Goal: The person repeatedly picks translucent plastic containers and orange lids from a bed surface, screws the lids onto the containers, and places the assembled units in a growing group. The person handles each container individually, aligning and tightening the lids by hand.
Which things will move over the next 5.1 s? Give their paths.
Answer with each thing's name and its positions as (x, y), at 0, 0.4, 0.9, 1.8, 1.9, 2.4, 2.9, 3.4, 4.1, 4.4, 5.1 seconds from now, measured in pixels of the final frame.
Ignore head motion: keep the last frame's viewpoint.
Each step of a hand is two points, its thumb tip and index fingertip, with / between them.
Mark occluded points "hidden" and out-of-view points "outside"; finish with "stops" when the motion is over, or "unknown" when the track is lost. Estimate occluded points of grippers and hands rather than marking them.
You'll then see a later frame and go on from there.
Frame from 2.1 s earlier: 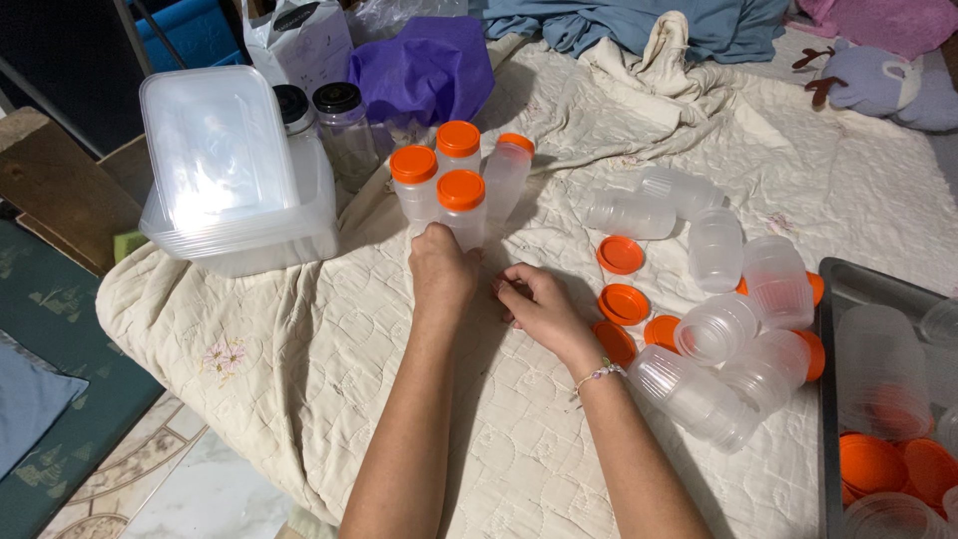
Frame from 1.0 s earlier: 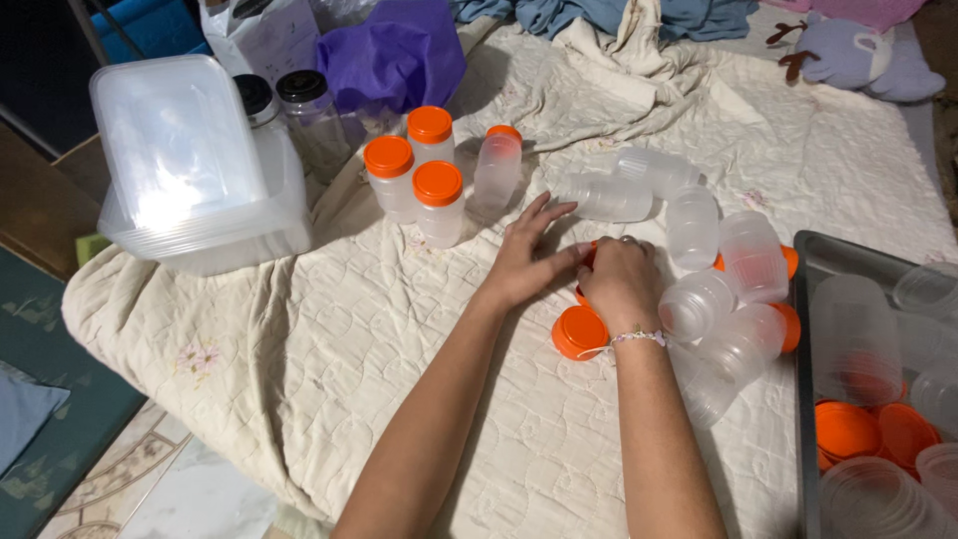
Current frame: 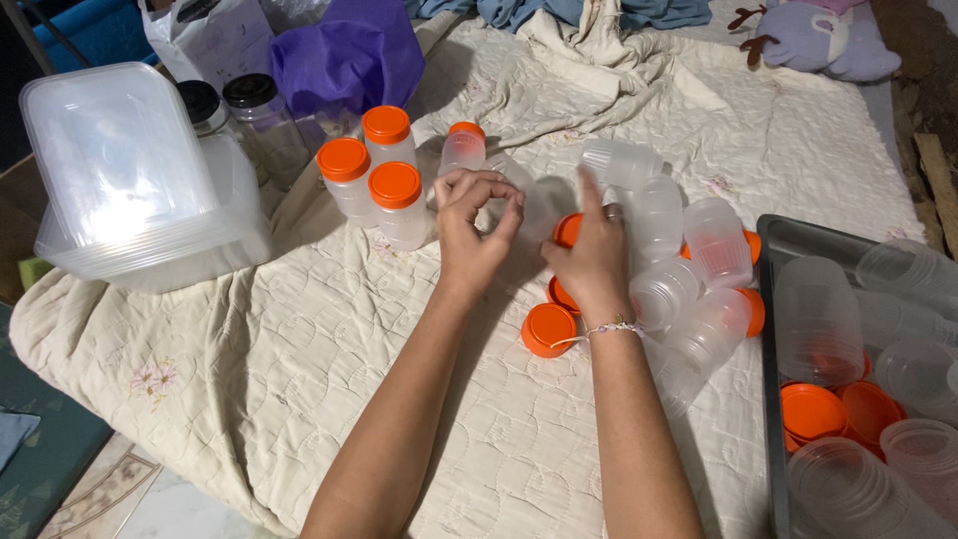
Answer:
translucent ribbed plastic jar: (516, 195) (523, 217) (532, 225) (501, 217) (499, 217) (499, 220) (497, 218) (500, 219) (511, 235) (512, 235) (578, 244)
orange screw lid: (569, 231) (548, 247) (577, 190) (494, 158) (492, 159) (494, 166) (494, 162) (494, 172) (552, 210) (556, 211) (628, 212)
left hand: (516, 205)/(512, 200) (541, 225)/(507, 160) (534, 260)/(512, 212) (514, 211)/(492, 147) (513, 214)/(490, 155) (520, 207)/(496, 159) (523, 207)/(488, 140) (523, 217)/(489, 158) (492, 183)/(499, 203) (492, 176)/(489, 208) (575, 283)/(555, 200)
right hand: (546, 245)/(587, 168) (551, 259)/(542, 239) (571, 189)/(593, 182) (478, 287)/(525, 139) (482, 279)/(523, 141) (483, 279)/(516, 156) (488, 279)/(516, 149) (484, 282)/(510, 162) (568, 198)/(552, 201) (574, 200)/(554, 211) (608, 185)/(609, 206)

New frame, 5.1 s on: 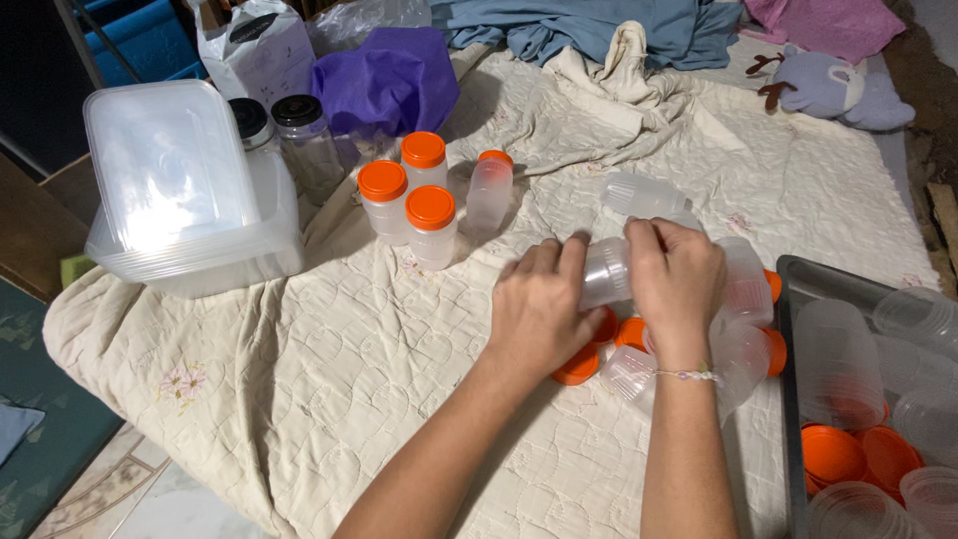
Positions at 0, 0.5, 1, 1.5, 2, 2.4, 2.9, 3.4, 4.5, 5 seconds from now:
translucent ribbed plastic jar: (602, 274) (579, 262) (578, 287) (565, 287) (574, 269) (553, 287) (546, 295) (559, 282) (570, 280) (466, 248)
orange screw lid: (659, 247) (717, 250) (618, 243) (610, 251) (614, 251) (605, 266) (604, 283) (602, 268) (604, 245) (487, 199)
left hand: (600, 312)/(584, 230) (586, 311)/(586, 292) (586, 320)/(581, 326) (582, 309)/(578, 324) (576, 318)/(551, 274) (562, 327)/(556, 316) (559, 323)/(540, 330) (564, 330)/(551, 305) (584, 328)/(569, 298) (511, 268)/(458, 220)
right hand: (637, 219)/(636, 238) (752, 217)/(698, 232) (633, 224)/(606, 238) (628, 223)/(594, 243) (624, 206)/(615, 257) (609, 273)/(591, 236) (613, 320)/(582, 269) (603, 260)/(590, 247) (618, 224)/(609, 243) (595, 226)/(564, 209)

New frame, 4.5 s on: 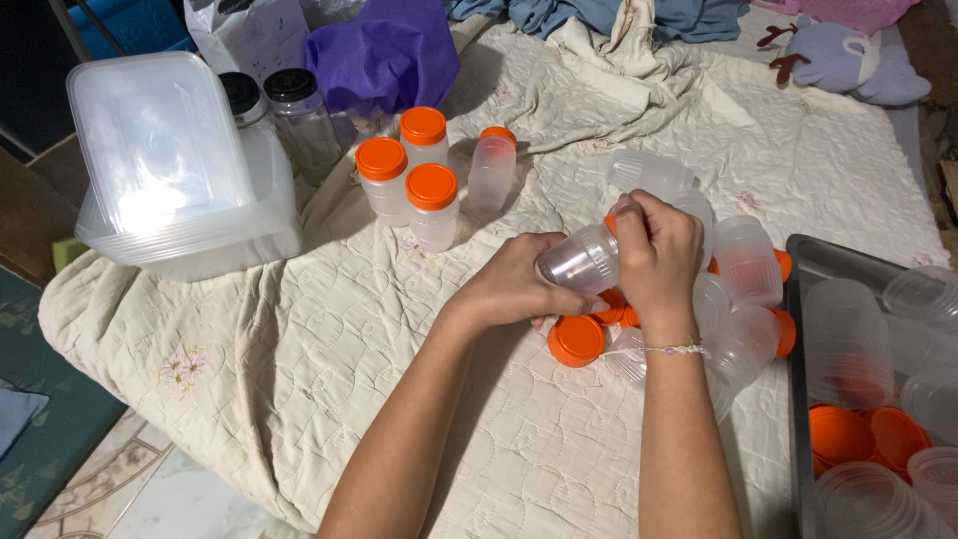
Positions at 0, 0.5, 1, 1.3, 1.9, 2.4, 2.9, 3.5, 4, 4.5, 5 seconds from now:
translucent ribbed plastic jar: (578, 262) (469, 233) (382, 270) (384, 250) (357, 256) (372, 245) (367, 245) (365, 243) (362, 255) stops
orange screw lid: (612, 226) (491, 182) (372, 240) (371, 217) (331, 223) (364, 204) (353, 206) (355, 205) (351, 218) stops
translucent ribbed plastic jar: (708, 304) (708, 304) (708, 304) (708, 304) (708, 304) (708, 304) (708, 304) (708, 304) (708, 304) (708, 304) (695, 319)
orange screw lid: (578, 337) (578, 337) (578, 337) (578, 337) (578, 337) (578, 337) (578, 337) (578, 337) (578, 337) (578, 337) (572, 306)
left hand: (592, 311)/(577, 281) (518, 250)/(462, 201) (412, 270)/(362, 244) (411, 260)/(359, 230) (403, 260)/(320, 227) (393, 258)/(334, 218) (400, 260)/(328, 225) (394, 264)/(323, 224) (383, 256)/(296, 228) (589, 394)/(566, 290) (607, 324)/(573, 275)
right hand: (627, 204)/(618, 224) (604, 205)/(571, 188) (463, 342)/(465, 309) (482, 356)/(487, 321) (484, 369)/(493, 328) (482, 367)/(489, 326) (484, 368)/(490, 327) (484, 367)/(491, 326) (485, 367)/(492, 326) (658, 326)/(677, 292) (701, 354)/(682, 286)

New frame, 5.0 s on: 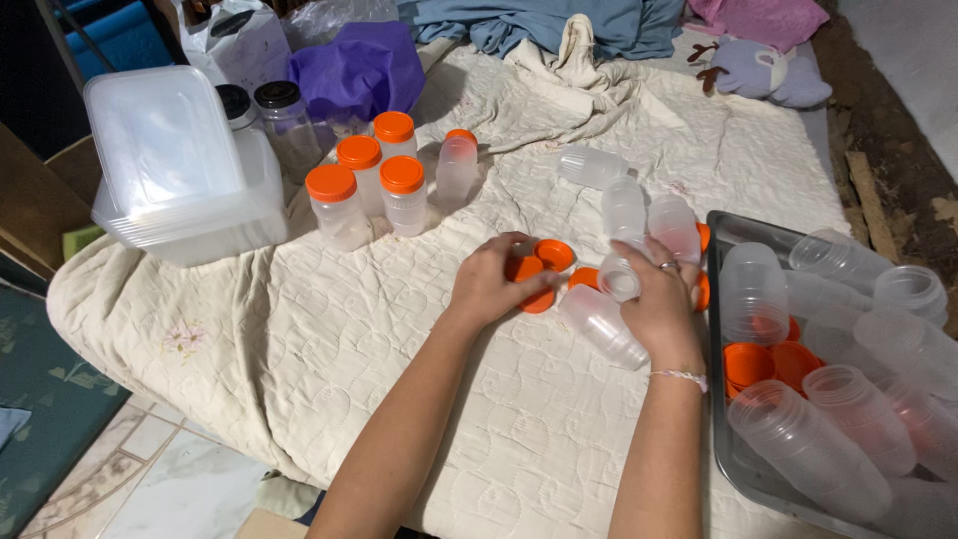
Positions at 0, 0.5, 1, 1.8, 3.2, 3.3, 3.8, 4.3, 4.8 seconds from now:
translucent ribbed plastic jar: (626, 274) (634, 239) (502, 263) (508, 265) (528, 275) (518, 269) (509, 273) (498, 259) (501, 270)
orange screw lid: (524, 269) (491, 228) (489, 219) (502, 237) (514, 238) (508, 236) (483, 242) (484, 221) (486, 227)
left hand: (550, 278)/(523, 241) (508, 235)/(501, 208) (485, 219)/(499, 212) (485, 231)/(513, 224) (519, 241)/(522, 239) (514, 235)/(518, 239) (509, 232)/(518, 247) (474, 225)/(497, 225) (489, 230)/(504, 242)
right hand: (632, 303)/(613, 245) (600, 260)/(657, 216) (485, 278)/(526, 244) (493, 288)/(518, 217) (500, 281)/(526, 226) (491, 288)/(523, 223) (480, 295)/(548, 214) (479, 284)/(555, 230) (474, 306)/(499, 261)

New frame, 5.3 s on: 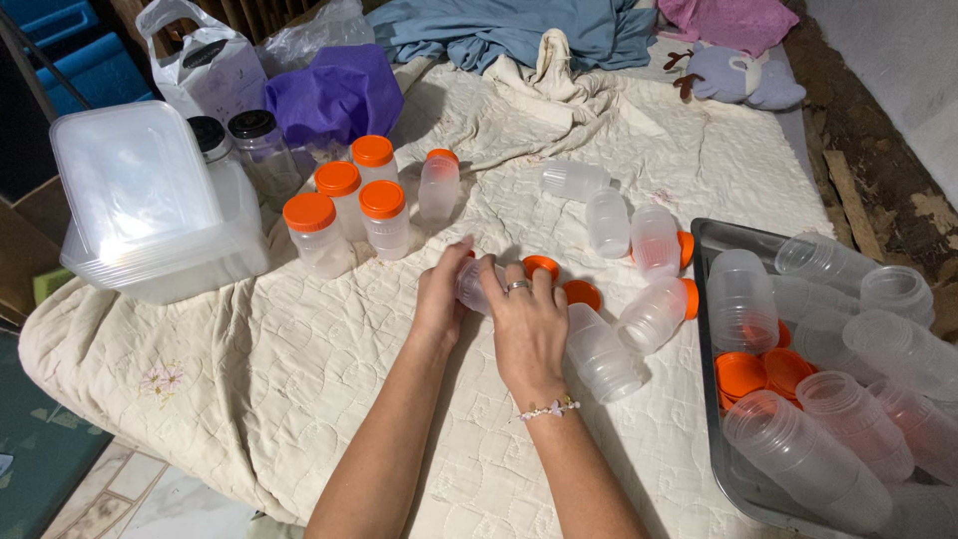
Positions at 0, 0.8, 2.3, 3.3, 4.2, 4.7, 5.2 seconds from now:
translucent ribbed plastic jar: (477, 286) (484, 293) (482, 296) (484, 293) (492, 282) stops
right hand: (507, 301)/(491, 259) (480, 324)/(506, 270) (455, 326)/(489, 285) (457, 316)/(480, 286) (510, 269)/(518, 263) (510, 272)/(521, 265) (524, 268)/(529, 273)

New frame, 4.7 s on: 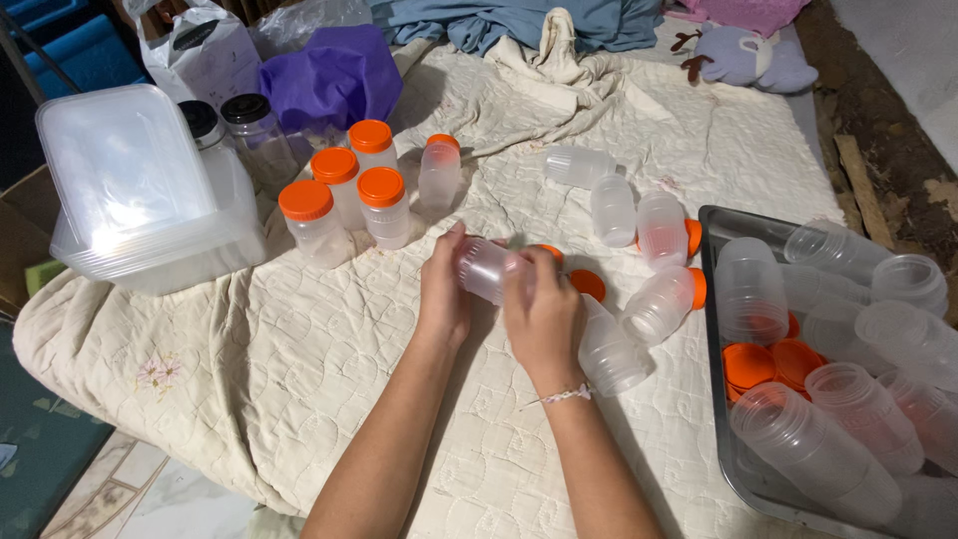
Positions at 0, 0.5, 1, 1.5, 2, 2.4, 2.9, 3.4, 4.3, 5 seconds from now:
translucent ribbed plastic jar: (493, 271) (499, 275) (494, 278) (500, 280) (516, 289) (518, 283) (515, 285) (518, 284) (530, 269) (538, 282)
orange screw lid: (469, 255) (472, 256) (464, 260) (470, 265) (476, 271) (481, 275) (479, 278) (478, 271) (476, 258) (494, 277)
left hand: (457, 227)/(484, 242) (466, 229)/(487, 245) (459, 234)/(476, 243) (459, 231)/(484, 246) (484, 241)/(506, 276) (483, 243)/(503, 274) (470, 247)/(489, 276) (468, 251)/(480, 288) (495, 254)/(485, 244) (488, 255)/(495, 271)
right hand: (512, 264)/(523, 257) (526, 260)/(532, 265) (532, 258)/(530, 264) (545, 257)/(535, 267) (508, 281)/(543, 265) (540, 266)/(554, 269) (556, 259)/(554, 272) (566, 254)/(554, 272) (581, 242)/(551, 261) (593, 251)/(575, 271)

